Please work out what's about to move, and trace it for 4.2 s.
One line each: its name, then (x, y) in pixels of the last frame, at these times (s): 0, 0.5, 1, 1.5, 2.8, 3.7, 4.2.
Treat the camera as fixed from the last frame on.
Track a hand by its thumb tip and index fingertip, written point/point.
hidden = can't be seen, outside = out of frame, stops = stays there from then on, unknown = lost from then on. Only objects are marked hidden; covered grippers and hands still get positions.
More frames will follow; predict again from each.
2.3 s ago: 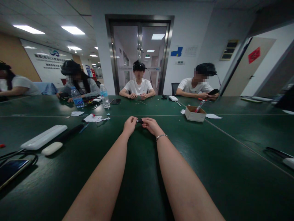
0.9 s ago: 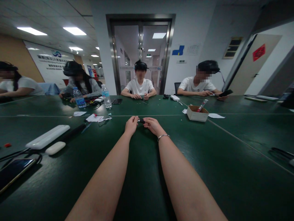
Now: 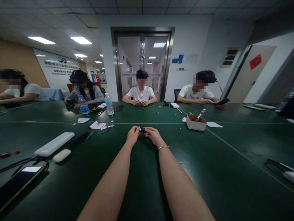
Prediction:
small black plastic device with metal tip: (142, 131) (143, 132) (141, 141) stops
left hand: (148, 129)/(149, 132) (146, 130)/(147, 132) (144, 138)/(146, 138) (147, 142)/(148, 139) (149, 142)/(150, 143) (146, 140)/(147, 140) (147, 142)/(148, 141)
right hand: (153, 131)/(152, 130) (153, 131)/(153, 130) (154, 141)/(153, 139) (154, 142)/(153, 141) stops

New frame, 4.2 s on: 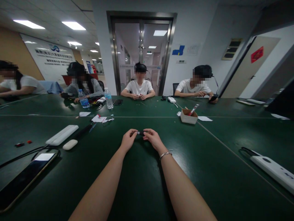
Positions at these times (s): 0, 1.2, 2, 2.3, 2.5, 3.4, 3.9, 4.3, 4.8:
left hand: (145, 134)/(146, 133) (145, 135)/(146, 133) (144, 133)/(145, 140) stops

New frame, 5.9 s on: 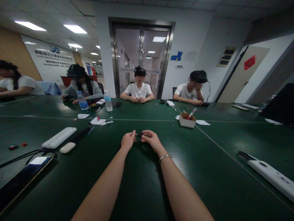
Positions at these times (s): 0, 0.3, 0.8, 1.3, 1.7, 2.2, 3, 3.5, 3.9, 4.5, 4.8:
left hand: (143, 132)/(144, 141) (142, 132)/(144, 137) (144, 133)/(145, 133) (144, 130)/(144, 136) (143, 129)/(144, 137) stops

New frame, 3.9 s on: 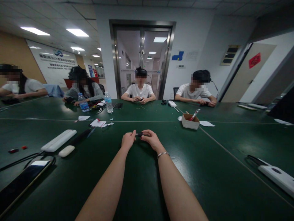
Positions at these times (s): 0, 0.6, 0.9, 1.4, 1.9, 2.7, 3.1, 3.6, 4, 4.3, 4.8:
left hand: (144, 131)/(143, 141) (144, 132)/(143, 141) (144, 132)/(144, 141) (143, 132)/(144, 140) (142, 132)/(143, 139) (145, 133)/(145, 137) (145, 136)/(146, 134) (146, 133)/(145, 136) (144, 133)/(146, 133) stops

